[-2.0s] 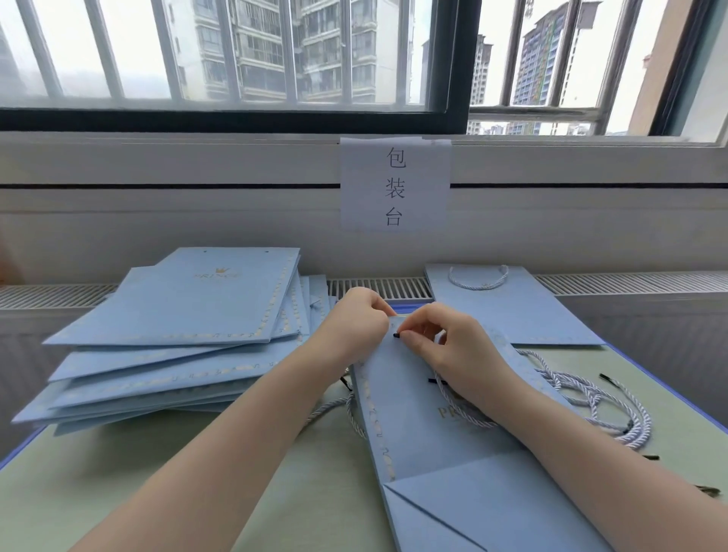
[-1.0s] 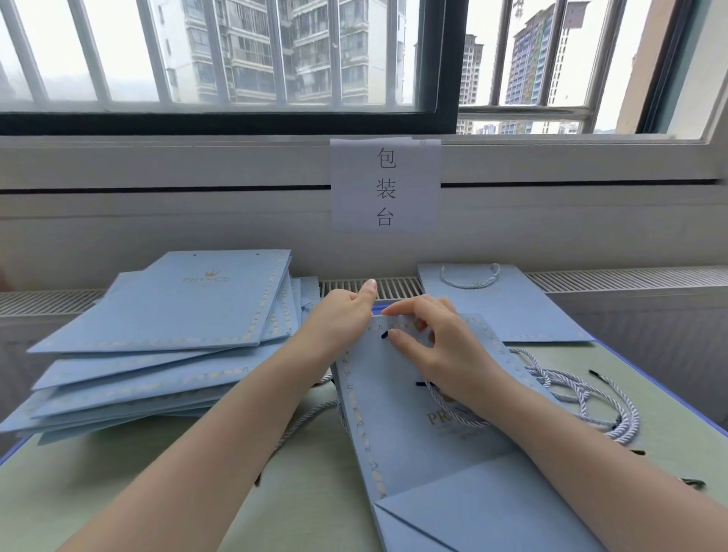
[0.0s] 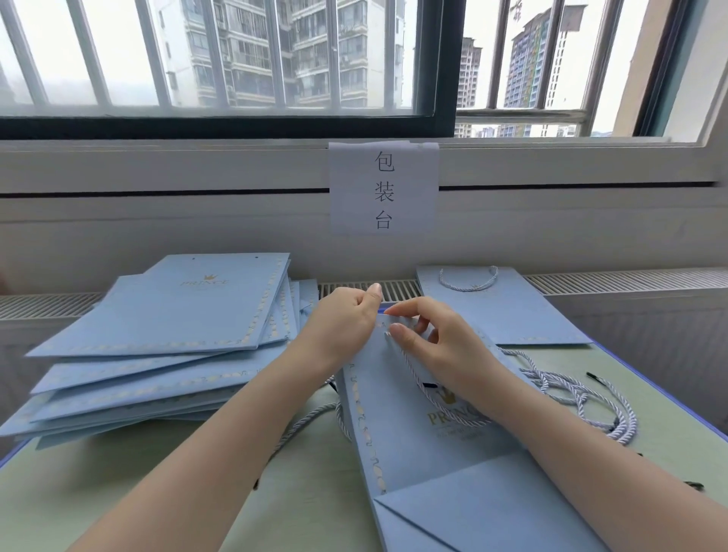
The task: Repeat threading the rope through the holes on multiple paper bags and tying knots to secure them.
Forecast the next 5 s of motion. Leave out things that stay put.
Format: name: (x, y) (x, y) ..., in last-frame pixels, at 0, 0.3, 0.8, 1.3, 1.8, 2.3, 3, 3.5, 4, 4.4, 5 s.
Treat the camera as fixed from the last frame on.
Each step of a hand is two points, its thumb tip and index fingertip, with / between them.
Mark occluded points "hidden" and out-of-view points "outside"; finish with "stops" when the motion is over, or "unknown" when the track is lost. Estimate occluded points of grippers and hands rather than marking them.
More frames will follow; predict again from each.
light blue paper bag: (466, 438) (477, 434) (483, 451) (489, 447) (490, 451) (488, 456) (479, 467) (477, 472) stops
twisted silver rope with black tips: (457, 419) (474, 415) (452, 356) (481, 309) (426, 301) (436, 315) (424, 404) (426, 416) (421, 423) (419, 425) (417, 429)
left hand: (378, 280)/(360, 317) (375, 299)/(363, 321) (382, 348)/(369, 352) (429, 329)/(429, 349) (379, 289)/(387, 301) (395, 299)/(398, 332) (422, 340)/(403, 326) (431, 363)/(421, 335) (425, 364)/(409, 350) (414, 367)/(409, 355) (412, 349)/(416, 350)
right hand: (388, 324)/(384, 315) (394, 329)/(414, 341) (437, 350)/(443, 356) (461, 299)/(454, 303) (475, 328)/(479, 333) (505, 301)/(493, 317) (470, 319)/(449, 318) (458, 330)/(449, 328) (438, 344)/(430, 347) (441, 346)/(434, 345) (436, 347)/(424, 349)

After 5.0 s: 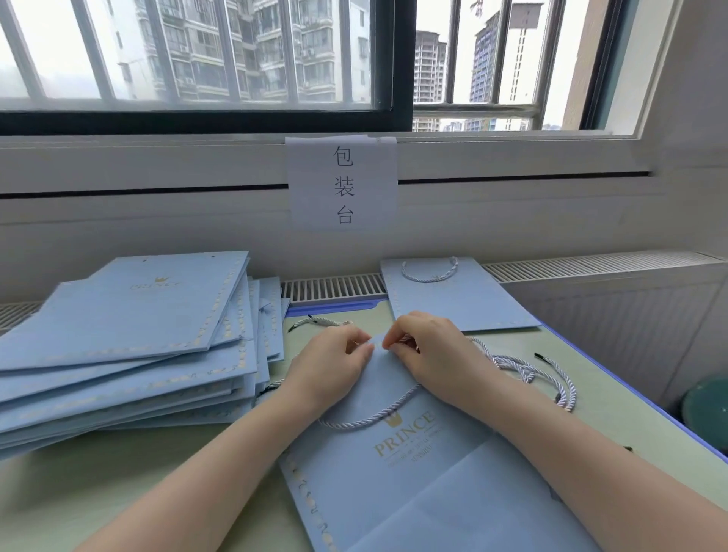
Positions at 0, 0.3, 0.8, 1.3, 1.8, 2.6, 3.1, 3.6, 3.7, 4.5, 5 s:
twisted silver rope with black tips: (375, 419) (376, 419) (372, 425) (368, 430) (365, 434) (365, 437) (362, 442) (362, 442) (362, 443) (363, 444) (363, 451)
left hand: (371, 341)/(375, 342) (366, 338)/(375, 344) (359, 346)/(370, 348) (379, 346)/(371, 349) (370, 341)/(362, 346) (371, 339)/(371, 348) (370, 335)/(369, 344) (372, 333)/(368, 344) (370, 334)/(365, 343) (365, 314)/(377, 346) (366, 316)/(372, 343)
right hand: (392, 337)/(382, 340) (393, 330)/(397, 332) (391, 332)/(392, 336) (390, 334)/(390, 336) (385, 338)/(384, 338) (386, 334)/(395, 337) (386, 340)/(394, 342) (381, 329)/(386, 329) (381, 330)/(381, 329) (393, 312)/(395, 313) (375, 335)/(384, 336)

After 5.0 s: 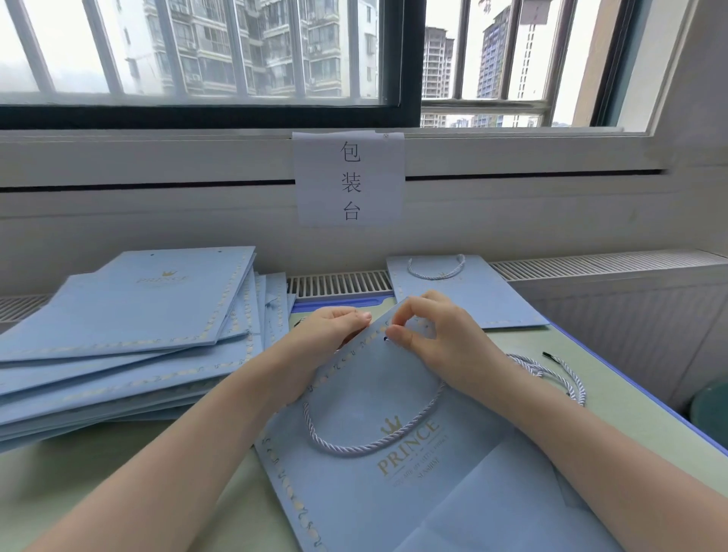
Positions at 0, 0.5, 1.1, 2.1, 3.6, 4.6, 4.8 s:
light blue paper bag: (437, 469) (435, 470) (439, 467) (463, 391) (351, 202) (464, 243) (492, 252)
twisted silver rope with black tips: (370, 447) (367, 455) (369, 446) (440, 311) (281, 202) hidden hidden
left hand: (373, 312)/(379, 339) (374, 310)/(383, 339) (375, 318)/(375, 326) (370, 308)/(359, 312) (317, 175)/(391, 223) (343, 290)/(349, 278) (308, 275)/(318, 269)
right hand: (382, 331)/(391, 332) (376, 338)/(384, 336) (386, 344)/(396, 339) (498, 248)/(502, 260) (451, 287)/(415, 252) (467, 293)/(471, 291) (489, 293)/(492, 289)

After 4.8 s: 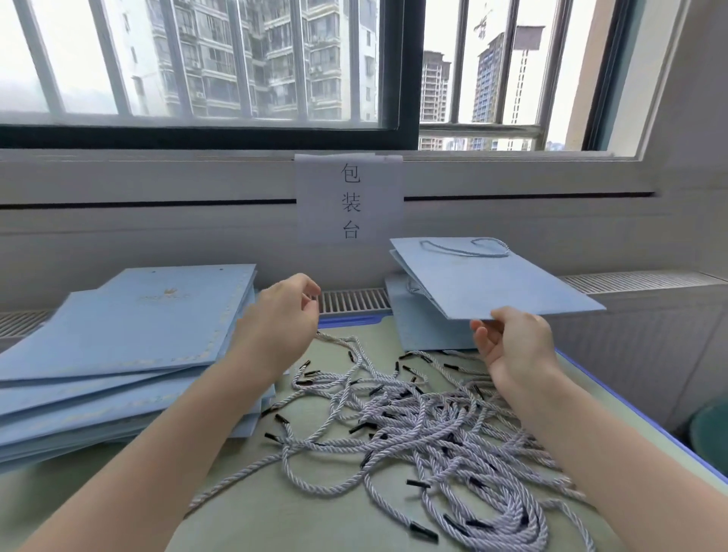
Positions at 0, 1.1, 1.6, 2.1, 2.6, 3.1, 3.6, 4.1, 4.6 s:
light blue paper bag: (487, 279) (452, 310) stops
light blue paper bag: (141, 320) (132, 320) (314, 321) (364, 338) (309, 374) (313, 381) (347, 383) (427, 435) (444, 453)
twisted silver rope with black tips: hidden hidden hidden hidden (457, 388) (460, 393) (478, 311) (430, 326) (441, 393)
left hand: (308, 295)/(318, 289) (208, 299)/(208, 308) (386, 318)/(365, 336) (323, 282)/(304, 249) (252, 286)/(260, 294) (258, 298)/(266, 307) (277, 301)/(294, 299) (340, 344)/(329, 310) (391, 334)/(389, 344)
right hand: (486, 314)/(488, 310) (440, 310)/(420, 330) (408, 297)/(385, 326) (440, 313)/(422, 317) (420, 328)/(415, 349) (447, 369)/(440, 364) (477, 264)/(463, 268) (455, 267)/(443, 275) (401, 309)/(395, 323)

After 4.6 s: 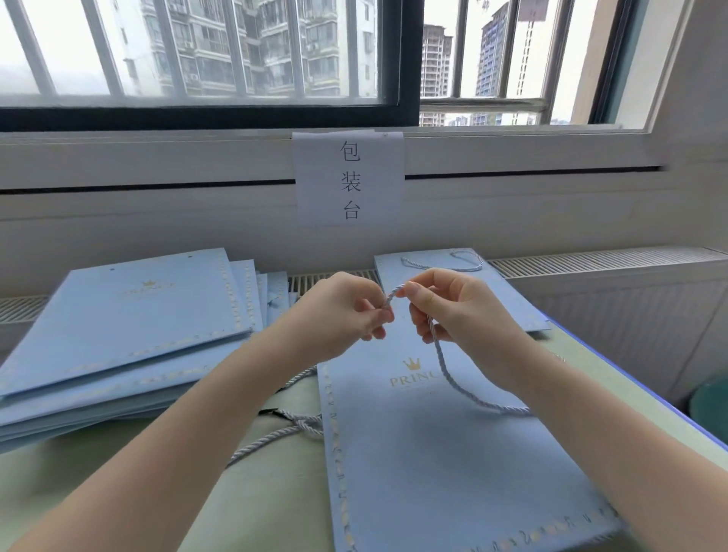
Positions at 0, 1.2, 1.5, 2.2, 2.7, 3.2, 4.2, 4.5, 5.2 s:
twisted silver rope with black tips: (444, 366) (445, 306) (404, 314) (413, 332) stops
left hand: (393, 310)/(392, 321) (368, 300)/(370, 313) (378, 304)/(373, 300) (347, 323)/(335, 327) (338, 295)/(338, 292) (336, 280)/(355, 280) (342, 291)/(363, 289) (354, 270)/(348, 295) (343, 254)/(323, 290)
right hand: (403, 285)/(397, 300) (418, 300)/(408, 292) (380, 312)/(376, 303) (381, 311)/(376, 308) (380, 304)/(372, 305) (372, 295)/(367, 298) (353, 304)/(358, 273) (350, 301)/(356, 280) (350, 308)/(357, 300)

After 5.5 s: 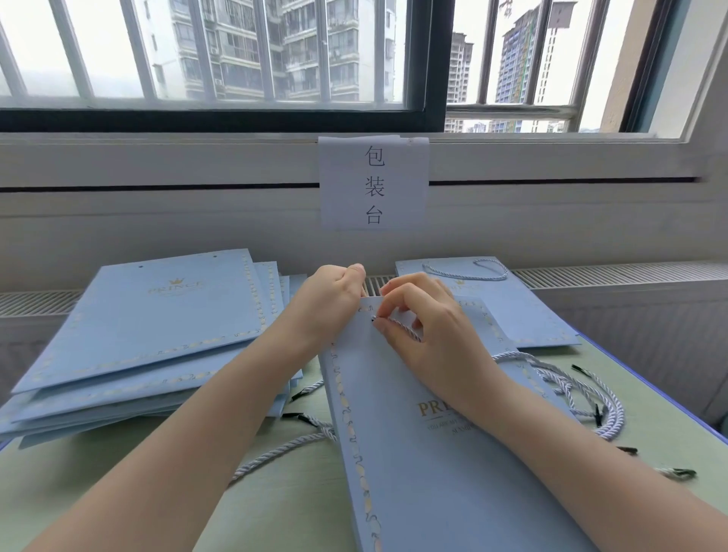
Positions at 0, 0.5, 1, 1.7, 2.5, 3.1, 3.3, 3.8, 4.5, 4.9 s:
light blue paper bag: (464, 439) (464, 437) (465, 436) (461, 438) (465, 458) (471, 470) (471, 470) (468, 468) (481, 464) (473, 469)
twisted silver rope with black tips: (438, 344) (439, 341) (439, 343) (425, 316) (421, 314) (420, 281) (415, 319) (431, 402) (448, 410) (433, 409)
left hand: (354, 264)/(360, 302) (365, 254)/(343, 299) (359, 256)/(341, 312) (373, 266)/(352, 305) (359, 311)/(332, 332) (406, 270)/(401, 316) (391, 290)/(385, 346) (406, 348)/(391, 315) (424, 316)/(407, 300) (421, 326)/(397, 312)
right hand: (377, 319)/(380, 317) (383, 312)/(386, 310) (381, 313)/(392, 318) (398, 290)/(401, 303) (459, 293)/(474, 307) (472, 291)/(472, 299) (491, 292)/(469, 297) (458, 321)/(439, 316) (459, 290)/(469, 305) (446, 303)/(437, 305)

